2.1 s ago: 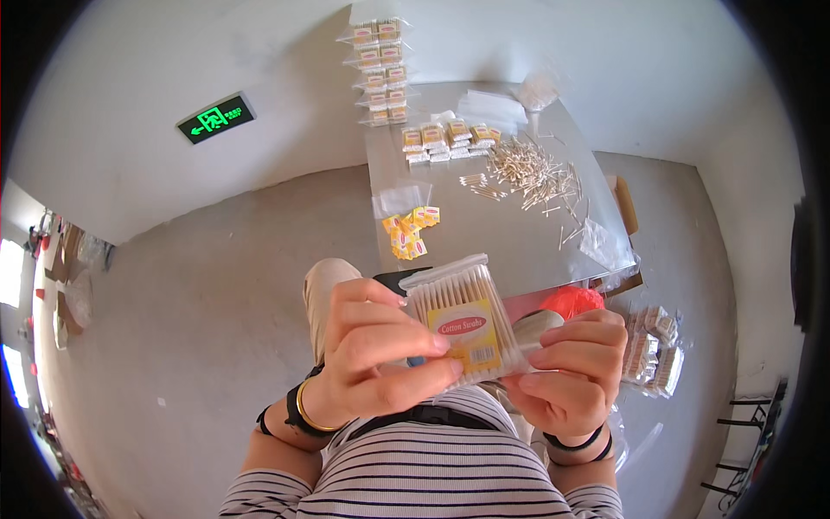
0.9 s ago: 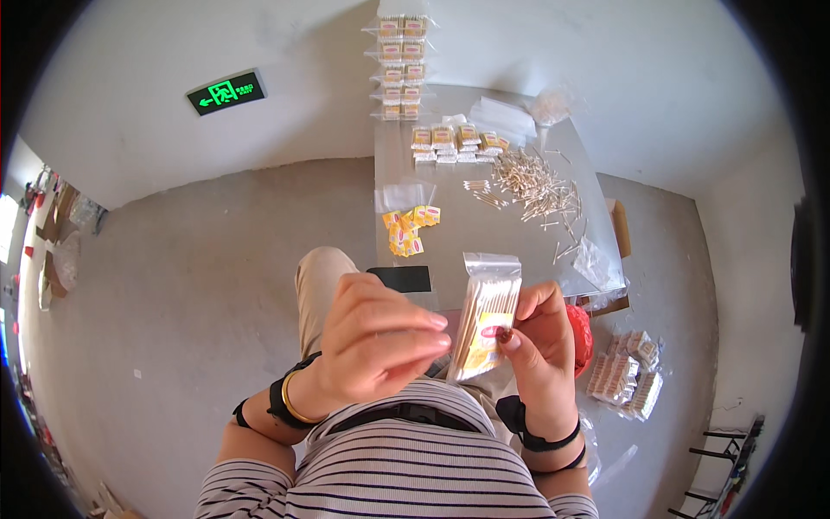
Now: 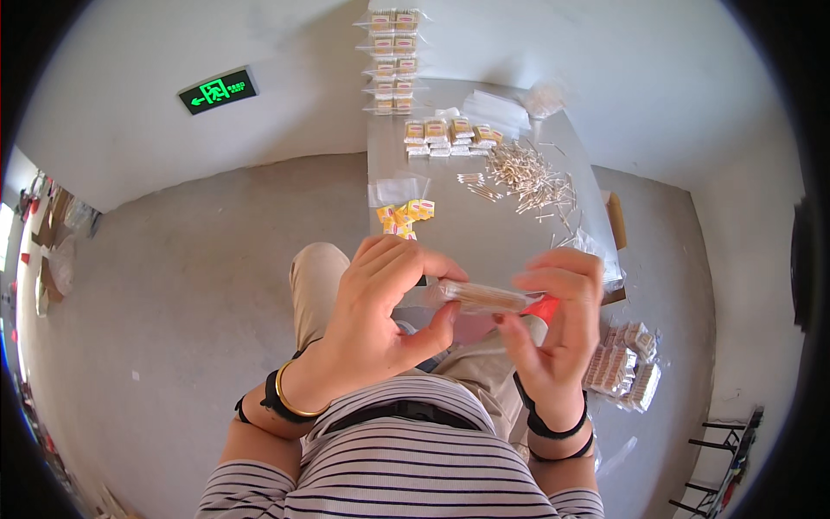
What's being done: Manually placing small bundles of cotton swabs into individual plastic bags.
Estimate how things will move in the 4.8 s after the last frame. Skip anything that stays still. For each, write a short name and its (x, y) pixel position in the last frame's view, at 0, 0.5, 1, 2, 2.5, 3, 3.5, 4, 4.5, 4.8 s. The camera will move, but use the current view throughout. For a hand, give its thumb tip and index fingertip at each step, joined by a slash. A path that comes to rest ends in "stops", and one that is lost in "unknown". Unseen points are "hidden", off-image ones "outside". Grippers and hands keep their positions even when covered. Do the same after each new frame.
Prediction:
clear bag of cotton swabs with yellow label: (477, 297) (446, 308) (460, 328) (471, 336) (450, 324) (456, 332) (446, 305) stops
left hand: (441, 302)/(450, 286) (465, 332)/(454, 288) (477, 356)/(471, 311) (481, 355)/(470, 307) (469, 351)/(463, 301) (472, 351)/(466, 298) (467, 315)/(444, 245) (466, 298)/(438, 232) (468, 298)/(438, 233) (466, 304)/(435, 240)
right hand: (495, 315)/(523, 280) (488, 322)/(498, 306) (487, 345)/(501, 322) (478, 344)/(505, 331) (473, 347)/(496, 330) (492, 350)/(498, 333) (493, 312)/(482, 297) (480, 341)/(486, 286) stops

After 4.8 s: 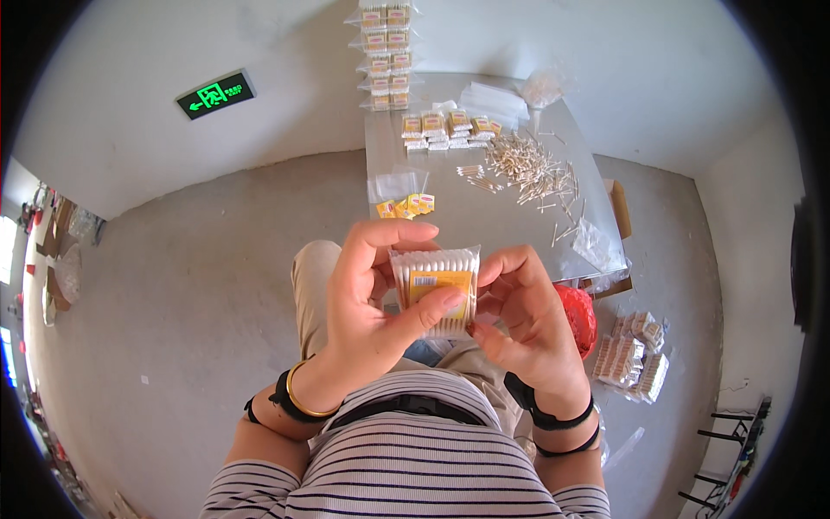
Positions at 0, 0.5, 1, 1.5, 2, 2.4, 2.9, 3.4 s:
clear bag of cotton swabs with yellow label: (436, 291) (447, 312) (441, 326) (442, 310) (444, 308) (440, 322) (448, 352) (447, 383)
left hand: (458, 295)/(423, 231) (464, 340)/(449, 281) (467, 341)/(455, 291) (458, 326)/(450, 272) (466, 336)/(444, 261) (456, 339)/(428, 283) (463, 362)/(452, 328) (469, 398)/(460, 371)
right hand: (472, 333)/(477, 275) (480, 326)/(498, 284) (485, 331)/(491, 314) (491, 329)/(495, 306) (496, 331)/(492, 310) (485, 348)/(491, 324) (465, 358)/(490, 339) (460, 376)/(480, 367)

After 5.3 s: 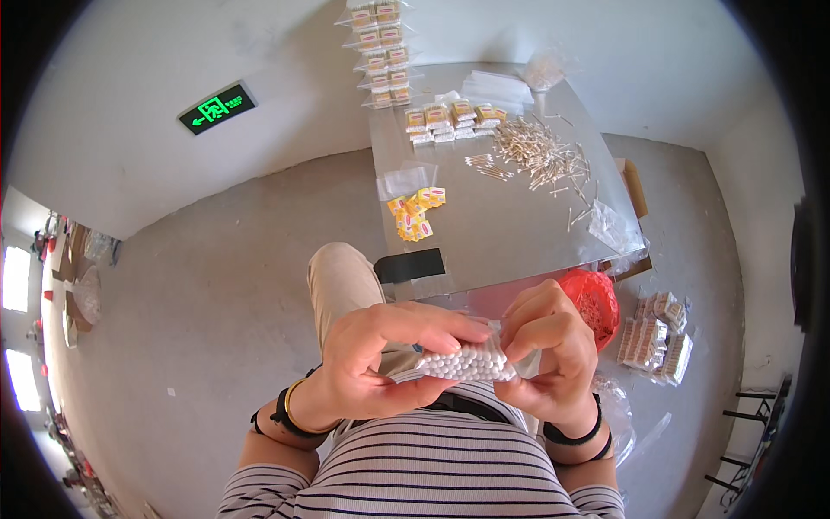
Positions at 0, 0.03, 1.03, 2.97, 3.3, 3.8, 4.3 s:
clear bag of cotton swabs with yellow label: (464, 358) (465, 358) (467, 315) (506, 312) (522, 328) (512, 346) (507, 352)
left hand: (453, 383)/(449, 341) (454, 383)/(447, 343) (458, 339)/(419, 300) (469, 313)/(469, 287) (471, 334)/(482, 310) (467, 342)/(475, 329) (466, 346)/(474, 335)
right hand: (490, 366)/(506, 351) (490, 366)/(505, 351) (487, 342)/(503, 336) (510, 337)/(521, 282) (508, 349)/(520, 306) (503, 363)/(512, 324) (501, 368)/(507, 329)

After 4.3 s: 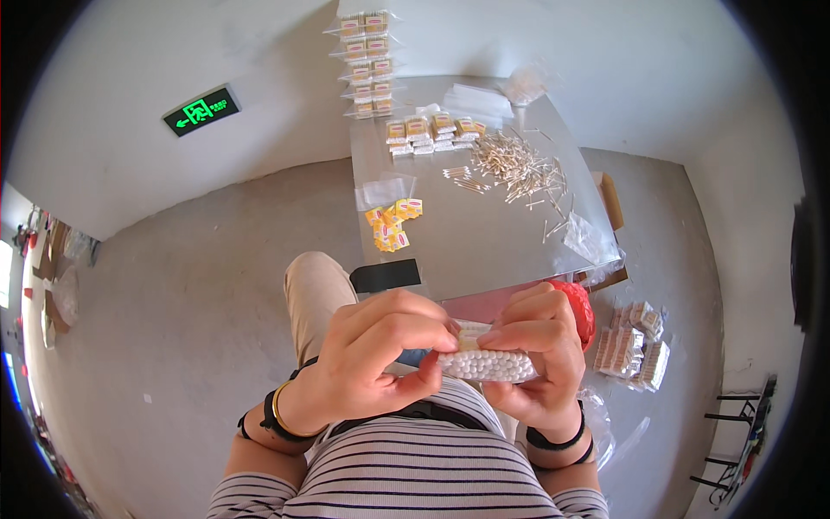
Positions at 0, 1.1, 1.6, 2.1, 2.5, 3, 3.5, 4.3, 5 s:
clear bag of cotton swabs with yellow label: (482, 358) (485, 362) (480, 365) (480, 371) (480, 368) (478, 368) (478, 366) (481, 354) (495, 341)
right hand: (478, 374)/(482, 335) (480, 381)/(485, 339) (473, 390)/(483, 350) (468, 398)/(479, 359) (477, 387)/(480, 348) (484, 381)/(479, 342) (484, 387)/(482, 346) (485, 368)/(511, 353) (498, 361)/(529, 336)

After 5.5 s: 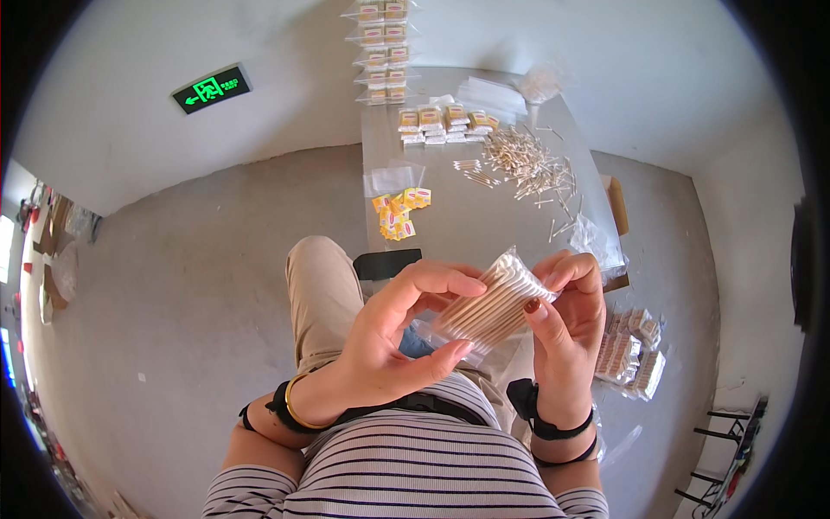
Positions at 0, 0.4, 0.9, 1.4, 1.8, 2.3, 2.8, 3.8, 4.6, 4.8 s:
clear bag of cotton swabs with yellow label: (490, 308) (484, 297) (481, 316) (472, 321) (472, 332) (470, 336) (464, 343) (458, 379) (456, 363) (451, 359)
left hand: (470, 346)/(474, 286) (474, 326)/(456, 265) (455, 326)/(450, 277) (458, 333)/(452, 255) (462, 341)/(462, 260) (454, 339)/(456, 259) (450, 361)/(456, 284) (449, 395)/(449, 333) (442, 383)/(442, 327) (437, 377)/(435, 324)
right hand: (525, 309)/(553, 284) (524, 316)/(555, 291) (538, 340)/(533, 308) (516, 346)/(513, 310) (517, 351)/(515, 307) (503, 360)/(499, 308) (499, 369)/(498, 326) (489, 401)/(503, 382) (504, 382)/(512, 349) (503, 374)/(505, 349)

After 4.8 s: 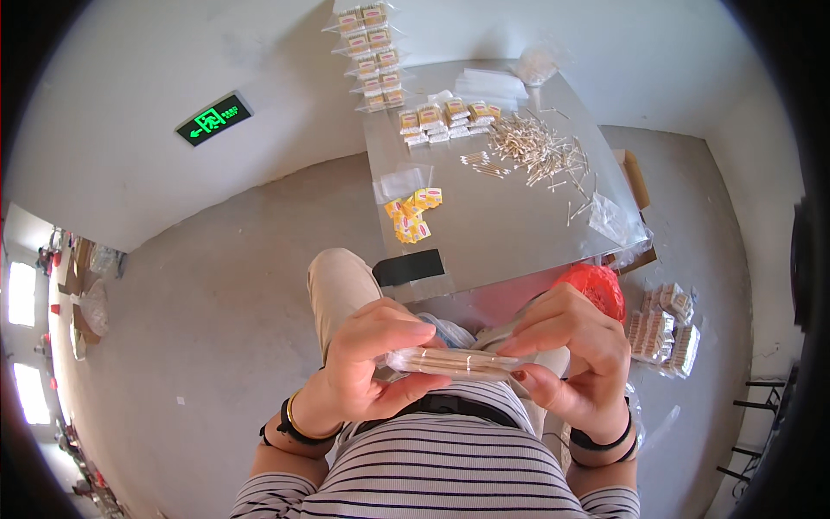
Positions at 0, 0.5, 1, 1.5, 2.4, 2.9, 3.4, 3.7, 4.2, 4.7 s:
clear bag of cotton swabs with yellow label: (454, 363) (449, 357) (446, 354) (459, 321) (490, 310) (497, 284) (497, 300) (502, 310) (505, 318) (503, 322)
left hand: (447, 380)/(433, 329) (444, 369)/(437, 360) (442, 368)/(432, 355) (451, 344)/(429, 312) (452, 315)/(461, 299) (463, 299)/(464, 281) (467, 301)/(474, 262) (471, 306)/(481, 269) (471, 318)/(481, 287) (464, 322)/(476, 295)
right hand: (509, 375)/(508, 349) (504, 361)/(501, 342) (506, 359)/(498, 337) (482, 351)/(485, 306) (493, 336)/(494, 295) (502, 306)/(506, 268) (503, 290)/(497, 259) (511, 299)/(501, 268) (515, 307)/(504, 277) (511, 306)/(502, 268)

